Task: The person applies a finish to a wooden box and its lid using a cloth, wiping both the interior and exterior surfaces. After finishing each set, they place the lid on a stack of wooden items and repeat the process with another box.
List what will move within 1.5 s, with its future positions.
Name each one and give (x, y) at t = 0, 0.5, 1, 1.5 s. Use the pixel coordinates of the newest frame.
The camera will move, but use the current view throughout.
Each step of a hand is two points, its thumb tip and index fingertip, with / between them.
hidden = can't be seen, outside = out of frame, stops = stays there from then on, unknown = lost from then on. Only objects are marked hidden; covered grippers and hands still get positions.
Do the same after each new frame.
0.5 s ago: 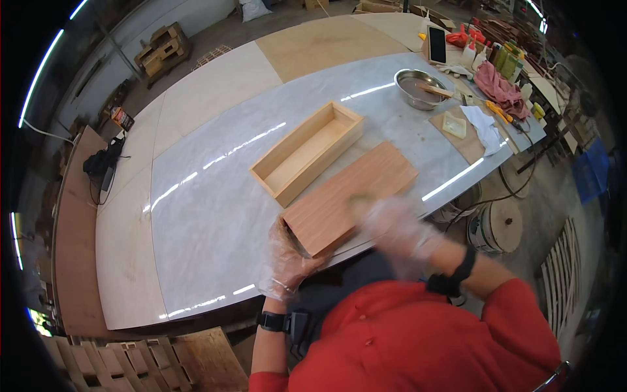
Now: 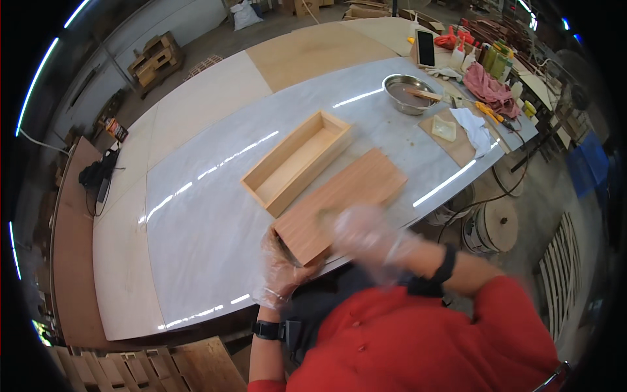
reddish-brown wooden box sleeve lid: (339, 207) (335, 210) (328, 213) (337, 210)
small yellow-green wiping cloth: (327, 220) (383, 196) (391, 177) (323, 251)
right hand: (343, 245)/(349, 241) (387, 206)/(385, 197) (394, 187)/(395, 177) (344, 262)/(333, 256)

